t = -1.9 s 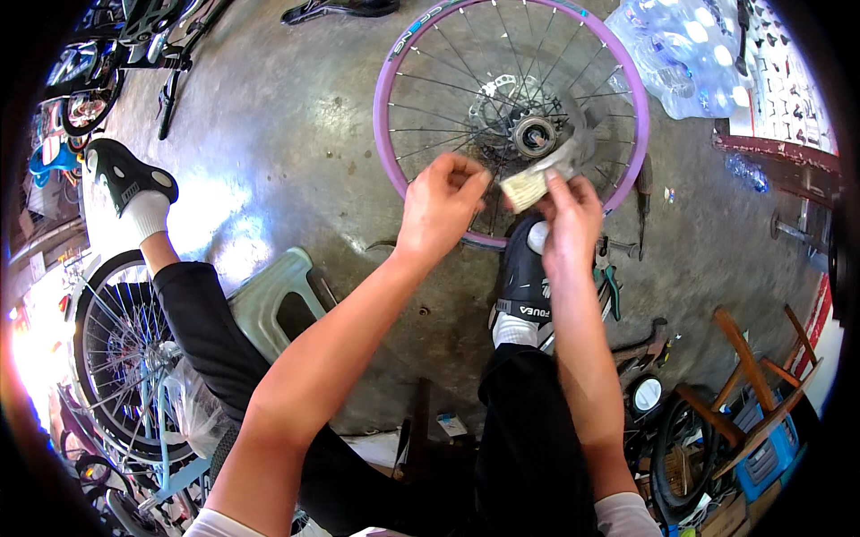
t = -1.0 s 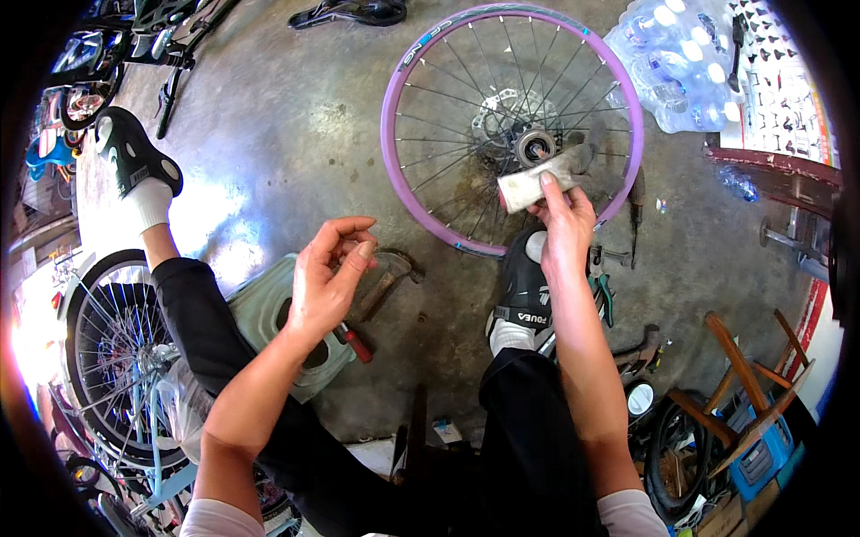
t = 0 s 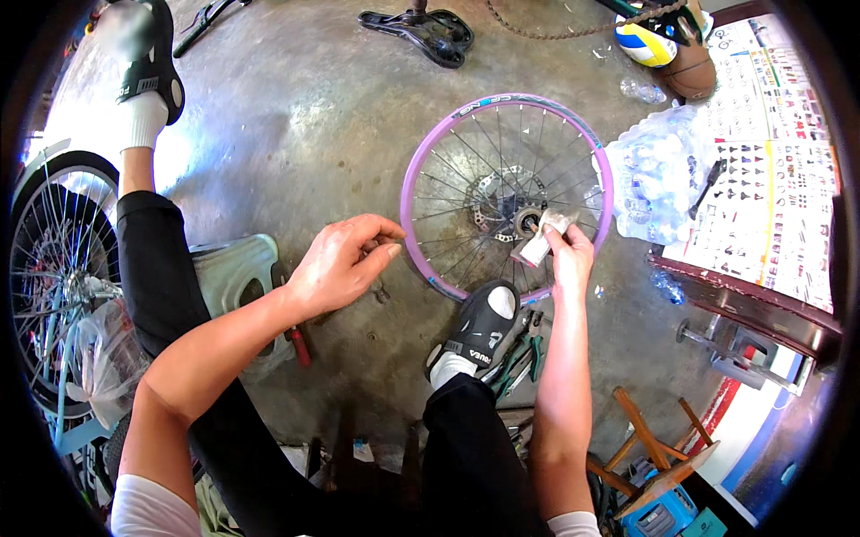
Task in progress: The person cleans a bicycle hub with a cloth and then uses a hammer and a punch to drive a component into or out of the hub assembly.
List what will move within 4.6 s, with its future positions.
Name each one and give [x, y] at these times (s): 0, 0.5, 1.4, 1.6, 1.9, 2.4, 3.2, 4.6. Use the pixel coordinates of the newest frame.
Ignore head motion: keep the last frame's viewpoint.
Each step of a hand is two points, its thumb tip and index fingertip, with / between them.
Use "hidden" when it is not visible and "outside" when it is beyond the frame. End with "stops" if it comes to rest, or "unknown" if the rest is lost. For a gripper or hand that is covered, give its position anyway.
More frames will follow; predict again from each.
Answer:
purple bicycle wheel: [508, 201] [508, 201] [508, 201] [508, 201] [499, 216] stops
dirty whitish cloth: [543, 236] [541, 238] [519, 257] [520, 263] [515, 265] [558, 292] [522, 355] hidden
round metal freewheel sprocket: [529, 222] [529, 222] [529, 222] [529, 222] [529, 222] [529, 222] hidden [270, 322]
left hand: [392, 250]/[397, 236] [403, 270]/[406, 252] [388, 241]/[390, 218] [392, 238]/[390, 209] [428, 191]/[404, 152] [481, 244]/[485, 215] [516, 266]/[533, 231] [188, 335]/[323, 291]
right hand: [547, 225]/[548, 219] [542, 231]/[543, 224] [521, 249]/[524, 240] [524, 253]/[526, 245] [528, 261]/[524, 255] [573, 289]/[571, 281] [511, 369]/[512, 374] [374, 436]/[390, 430]

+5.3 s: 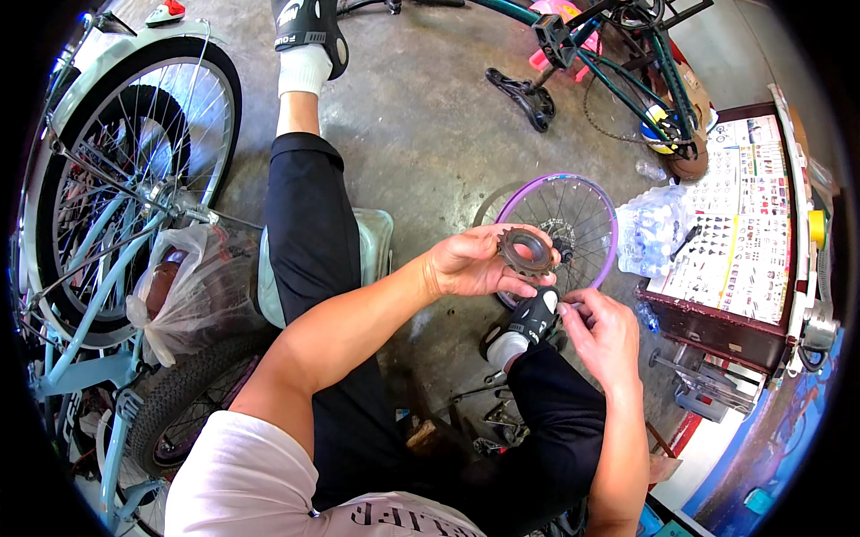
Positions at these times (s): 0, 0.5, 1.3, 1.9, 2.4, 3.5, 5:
round metal freewheel sprocket: [525, 251] [523, 251] [505, 258] [544, 248] [531, 262] [552, 281] [569, 305]
left hand: [492, 242]/[551, 239] [488, 233]/[559, 243] [473, 218]/[547, 268] [526, 232]/[547, 242] [522, 238]/[537, 271] [539, 287]/[567, 258] [556, 283]/[570, 293]
right hand: [564, 310]/[572, 306] [563, 315]/[571, 308] [579, 306]/[586, 300] [584, 300]/[601, 280] [556, 293]/[573, 265] [562, 322]/[583, 293] [565, 313]/[580, 302]

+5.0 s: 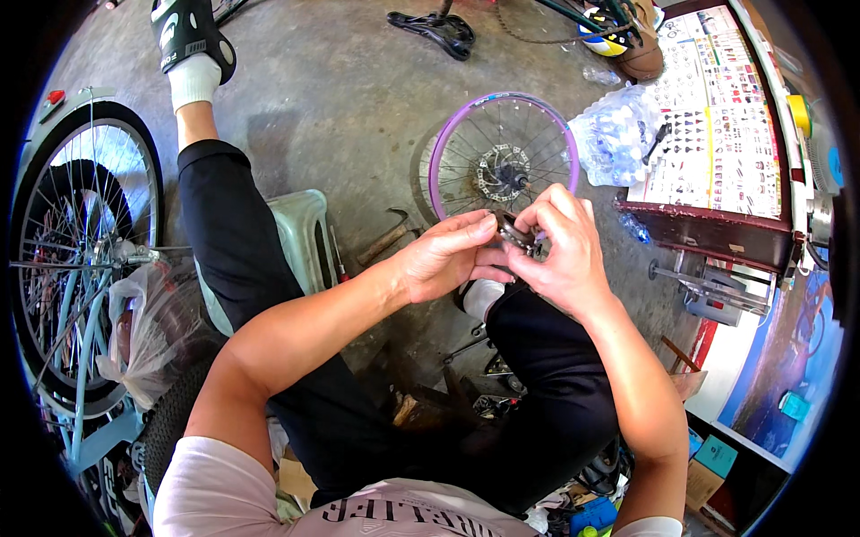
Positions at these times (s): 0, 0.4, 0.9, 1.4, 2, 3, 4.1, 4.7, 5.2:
round metal freewheel sprocket: [519, 238] [523, 232] [523, 234] [527, 233] [526, 230] [533, 222] [508, 228] [519, 228] [519, 214]
left hand: [489, 216]/[517, 222] [503, 218]/[484, 188] [503, 224]/[500, 217] [504, 221]/[510, 235] [506, 221]/[509, 224] [508, 220]/[494, 201] [503, 231]/[514, 214] [486, 204]/[533, 250] [480, 198]/[520, 239]
right hand: [515, 248]/[528, 232] [521, 243]/[534, 229] [520, 246]/[529, 231] [521, 247]/[529, 229] [522, 244]/[527, 224] [532, 232]/[537, 218] [523, 249]/[519, 224] [525, 229]/[524, 216] [524, 228]/[530, 210]

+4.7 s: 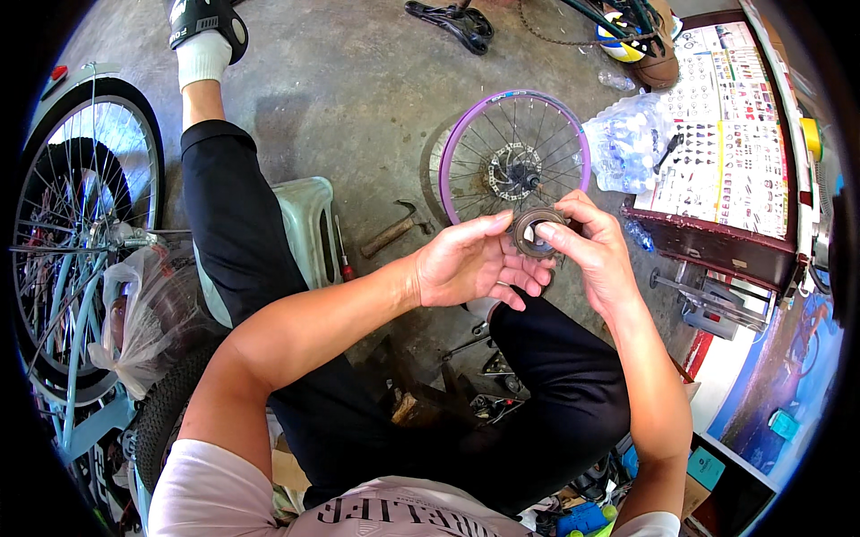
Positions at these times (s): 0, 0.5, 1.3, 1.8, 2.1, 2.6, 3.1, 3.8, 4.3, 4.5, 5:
round metal freewheel sprocket: [539, 232] [540, 218] [552, 219] [564, 214] [564, 215] [603, 275] [563, 279] [597, 215] stops
left hand: [504, 205]/[547, 254] [497, 198]/[533, 242] [496, 203]/[493, 199] [498, 204]/[497, 206] [490, 209]/[489, 215] [440, 227]/[432, 230] [421, 268]/[411, 262] [442, 280]/[437, 264] [426, 273]/[426, 252] [439, 243]/[437, 216] [455, 128]/[436, 118]
right hand: [542, 232]/[541, 219] [540, 232]/[547, 214] [549, 232]/[559, 214] [573, 210]/[568, 222] [573, 209]/[572, 217] [593, 278]/[600, 282] [571, 277]/[566, 283] [539, 269]/[542, 267] [570, 224]/[576, 225] [567, 224]/[568, 228] [573, 216]/[564, 212]

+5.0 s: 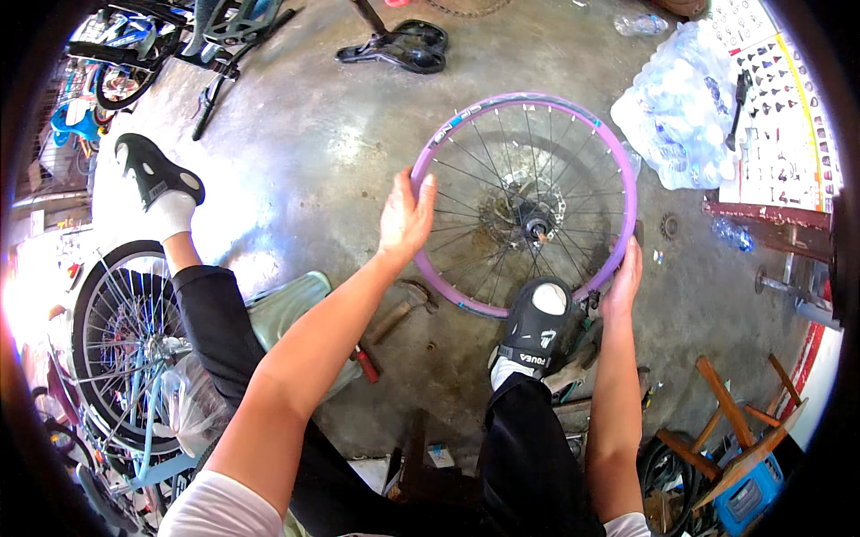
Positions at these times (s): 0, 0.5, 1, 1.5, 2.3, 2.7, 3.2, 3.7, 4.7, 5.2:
purple bicycle wheel: [524, 207] [532, 152] [536, 139] [471, 252] [483, 187] [484, 189] [494, 188] stops
dirty whitish cloth: [574, 367] [574, 367] [574, 367] [574, 367] [574, 367] [574, 367] [574, 367] [574, 367] [574, 367] [597, 383]
left hand: [428, 182]/[411, 173] [379, 119]/[406, 128] [329, 81]/[384, 73] [322, 228]/[340, 228] [380, 209]/[377, 205] [395, 243]/[379, 242] [410, 251]/[388, 249] [409, 250]/[386, 250] [364, 307]/[355, 289] [368, 304]/[359, 288]
right hand: [632, 241]/[624, 234] [668, 211]/[644, 199] [687, 217]/[665, 182] [632, 263]/[615, 241] [590, 206]/[595, 197] [586, 219]/[604, 212] [592, 230]/[612, 218] [587, 233]/[610, 220] [556, 381]/[564, 372] [581, 386]/[607, 376]

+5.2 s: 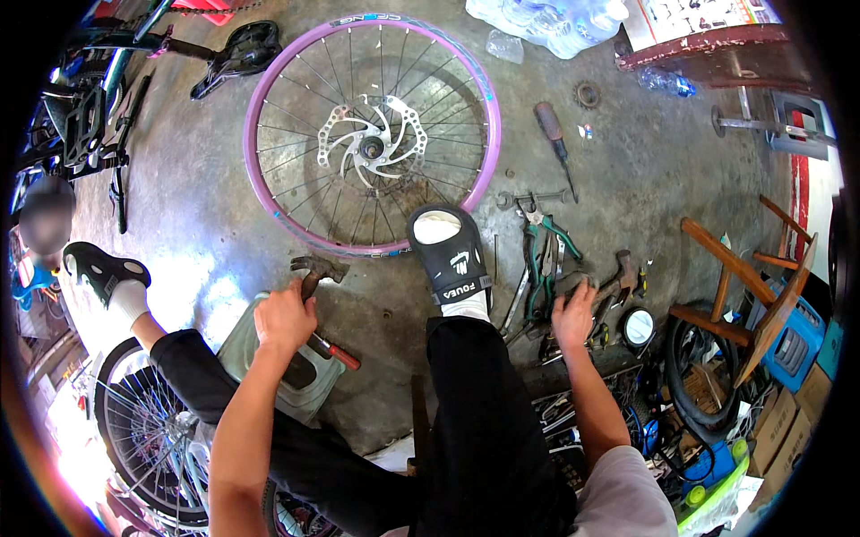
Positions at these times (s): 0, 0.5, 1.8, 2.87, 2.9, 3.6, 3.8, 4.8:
green-handled pliers: [540, 238] [540, 238] [540, 238] [475, 251] [476, 251] [437, 172] [410, 131] [402, 137]
thin metal punch rod: [494, 259] hidden [387, 260] [456, 218] [456, 219] [418, 144] [395, 101] hidden
left hand: [310, 302]/[297, 290] [314, 302]/[298, 294] [384, 266]/[393, 252] [424, 233]/[419, 226] [424, 234]/[419, 227] [355, 249]/[352, 245] [340, 286]/[337, 283] [344, 99]/[336, 102]
right hand: [563, 293]/[586, 273] [496, 258]/[511, 254] [531, 254]/[560, 219] [497, 303]/[469, 262] [497, 302]/[469, 261] [465, 205]/[444, 155] [443, 160]/[423, 110] [444, 170]/[409, 109]

